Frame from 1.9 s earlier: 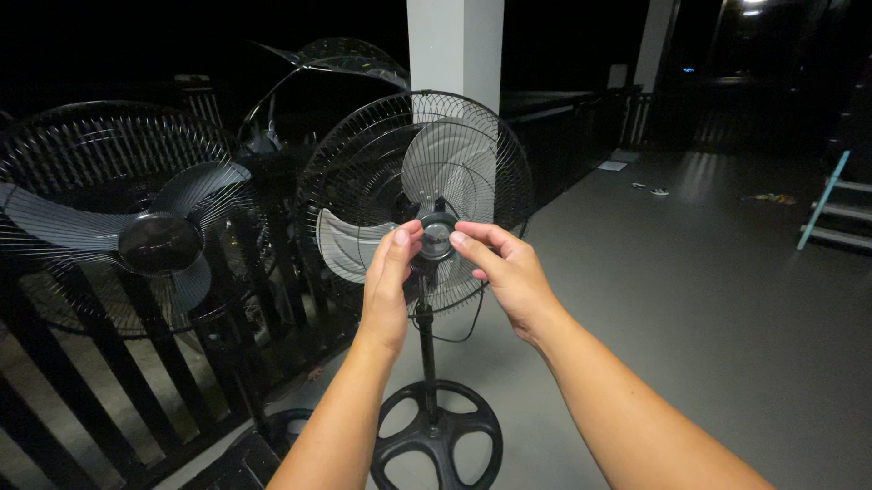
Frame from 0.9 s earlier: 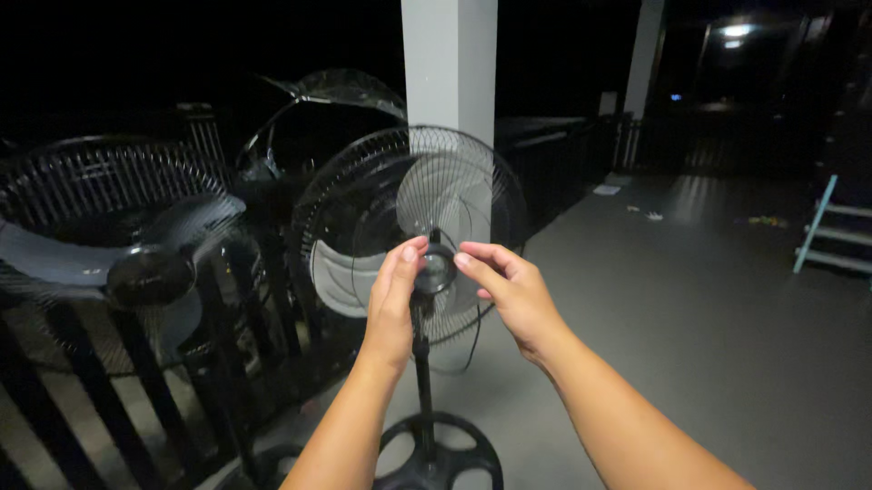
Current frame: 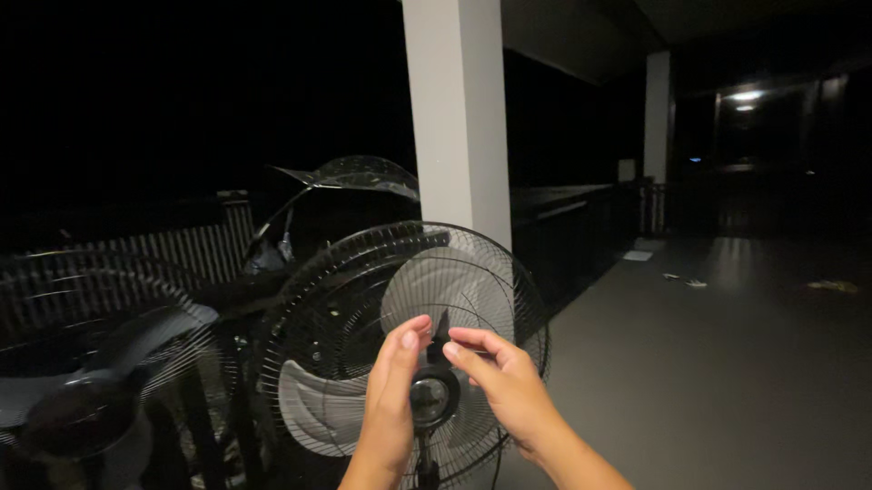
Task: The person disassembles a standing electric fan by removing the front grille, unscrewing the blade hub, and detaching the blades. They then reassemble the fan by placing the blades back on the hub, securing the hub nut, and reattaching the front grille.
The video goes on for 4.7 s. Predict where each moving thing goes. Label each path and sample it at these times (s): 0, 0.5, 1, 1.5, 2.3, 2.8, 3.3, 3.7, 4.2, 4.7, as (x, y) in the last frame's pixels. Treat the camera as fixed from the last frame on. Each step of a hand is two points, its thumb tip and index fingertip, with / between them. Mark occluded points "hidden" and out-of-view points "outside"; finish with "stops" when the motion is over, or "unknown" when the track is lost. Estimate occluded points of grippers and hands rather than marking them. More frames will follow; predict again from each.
left hand: (404, 334)/(427, 317) (401, 288)/(416, 277) (461, 323)/(456, 306) (538, 328)/(528, 314) (534, 334)/(530, 324) (521, 329)/(521, 319) (490, 433)/(499, 422) (493, 443)/(498, 435) (487, 448)/(488, 439) outside
right hand: (452, 348)/(448, 334) (506, 271)/(507, 271) (523, 276)/(518, 271) (530, 275)/(531, 293) (533, 295)/(526, 288) (546, 268)/(544, 275) (529, 409)/(523, 389) (510, 431)/(509, 411) (509, 437)/(511, 433) (490, 402)/(525, 372)

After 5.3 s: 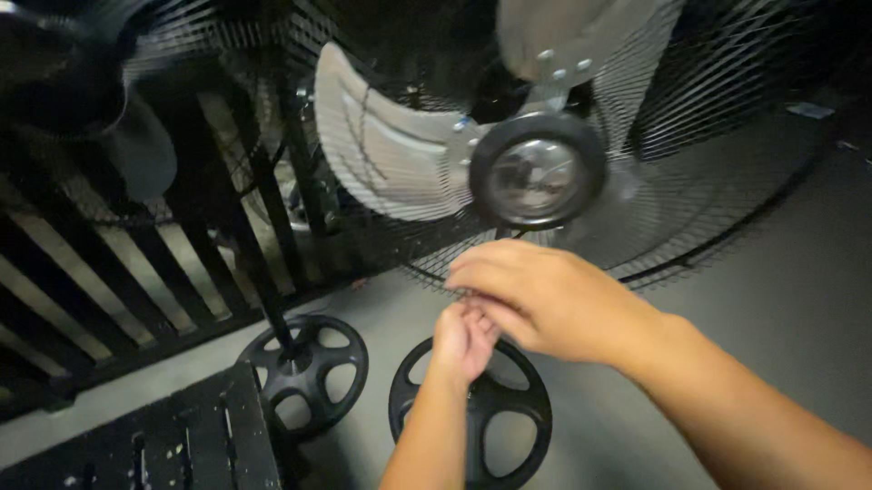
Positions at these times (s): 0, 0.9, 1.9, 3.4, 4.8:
black wire front fan grille: (538, 122) (538, 122) (538, 122) (538, 122) (537, 103)
left hand: (468, 298)/(490, 289) (431, 301)/(441, 288) (318, 206)/(312, 178) outside (395, 62)/(273, 66)
right hand: (482, 309)/(456, 275) (496, 314)/(491, 288) (433, 263)/(424, 214) (429, 80)/outside (699, 114)/(766, 122)

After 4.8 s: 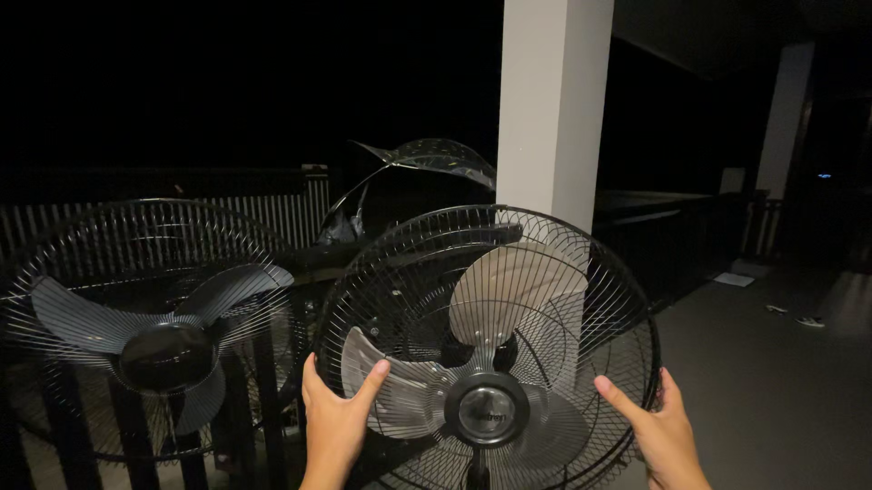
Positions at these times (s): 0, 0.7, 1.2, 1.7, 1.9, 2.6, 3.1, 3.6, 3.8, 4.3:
black wire front fan grille: (486, 374) (434, 370) (266, 441) outside outside hidden hidden hidden hidden hidden
left hand: (385, 364)/(306, 360) (183, 370)/(212, 369) outside unknown
right hand: (602, 380)/(662, 376) (687, 340)/(629, 343) (552, 351)/(524, 365) (360, 478)/(349, 420) outside/(258, 455) unknown

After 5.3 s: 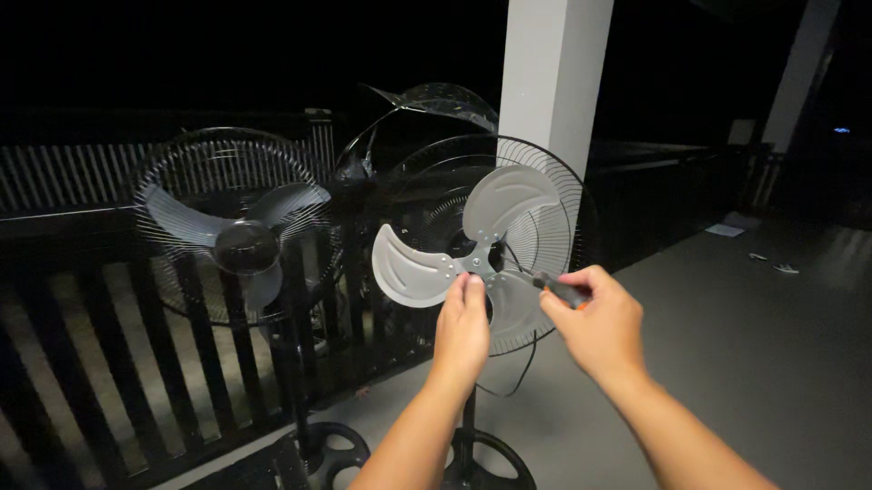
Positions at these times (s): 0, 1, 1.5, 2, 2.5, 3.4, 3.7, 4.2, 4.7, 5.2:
silver three-blade fan propeller: (477, 261) (477, 271) (486, 283) (486, 270) (483, 296) (482, 317) stops
black and orange screwdriver: (556, 287) (527, 181) (534, 186) (517, 178) (509, 201) (506, 206) (501, 208) (496, 215) (500, 203) (503, 198)
left hand: (473, 280)/(464, 274) (496, 293)/(487, 269) (494, 295)/(472, 292) (502, 282)/(501, 273) (503, 309)/(479, 307) (494, 322)/(488, 324) (495, 316)/(492, 317) (492, 313)/(492, 312) (495, 315)/(480, 319) (492, 316)/(482, 320)
right hand: (545, 294)/(564, 283) (519, 201)/(520, 185) (523, 205)/(524, 194) (516, 199)/(510, 190) (506, 219)/(501, 211) (505, 224)/(501, 217) (498, 224)/(502, 224) (511, 230)/(498, 225) (506, 220)/(496, 212) (511, 215)/(495, 210)

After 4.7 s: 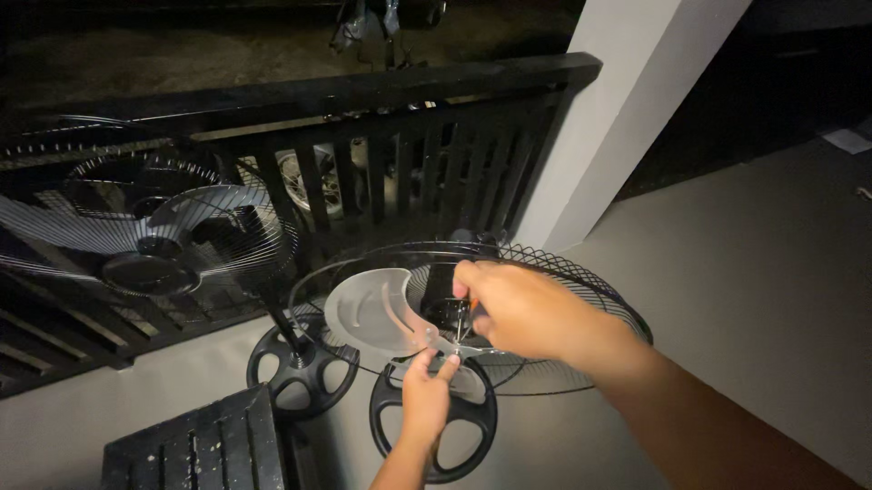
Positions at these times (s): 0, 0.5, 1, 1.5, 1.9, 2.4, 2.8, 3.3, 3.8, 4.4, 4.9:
silver three-blade fan propeller: (447, 350) (448, 348) (446, 352) (448, 352) (444, 360) (399, 387) (237, 432) outside hidden hidden hidden
black and orange screwdriver: (463, 310) (469, 306) (468, 304) (462, 315) (490, 311) (455, 377) (420, 349) (163, 464) outside outside outside
left hand: (455, 361)/(442, 347) (454, 353)/(444, 346) (453, 354)/(445, 341) (457, 356)/(448, 340) (450, 365)/(443, 345) (410, 379)/(405, 375) (275, 390)/(268, 381) outside unknown
right hand: (474, 322)/(467, 295) (483, 321)/(464, 295) (470, 324)/(464, 294) (486, 337)/(468, 317) (481, 335)/(477, 302) (439, 385)/(441, 370) (339, 391)/(330, 384) outside/(143, 481) outside outside outside

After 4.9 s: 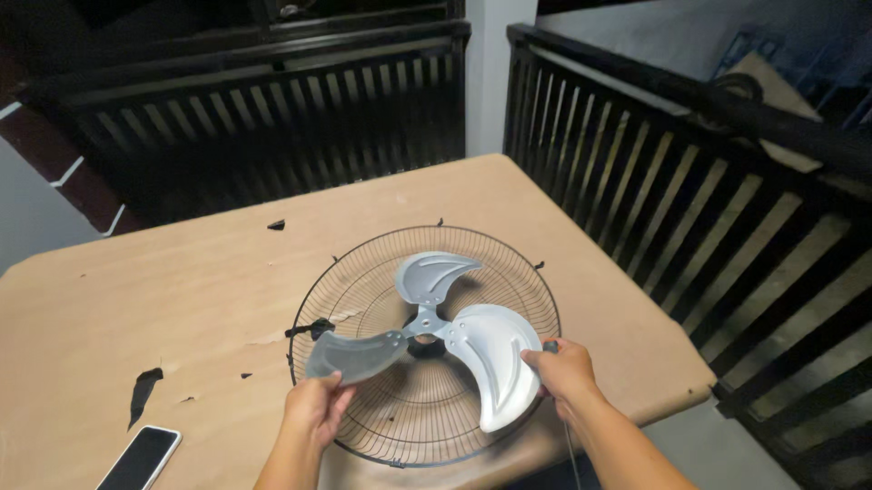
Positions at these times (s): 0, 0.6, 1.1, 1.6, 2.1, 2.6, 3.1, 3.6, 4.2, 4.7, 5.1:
black and orange screwdriver: (552, 354) (546, 349) (493, 387) (459, 419) hidden hidden hidden hidden hidden hidden hidden
left hand: (333, 372)/(335, 364) (343, 386)/(323, 374) (390, 425)/(373, 399) (440, 441)/(426, 404) (541, 433)/(537, 402) outside unknown
right hand: (524, 353)/(531, 346) (520, 341)/(522, 347) (501, 353)/(492, 366) (464, 429)/(472, 415) outside/(658, 488) outside unknown

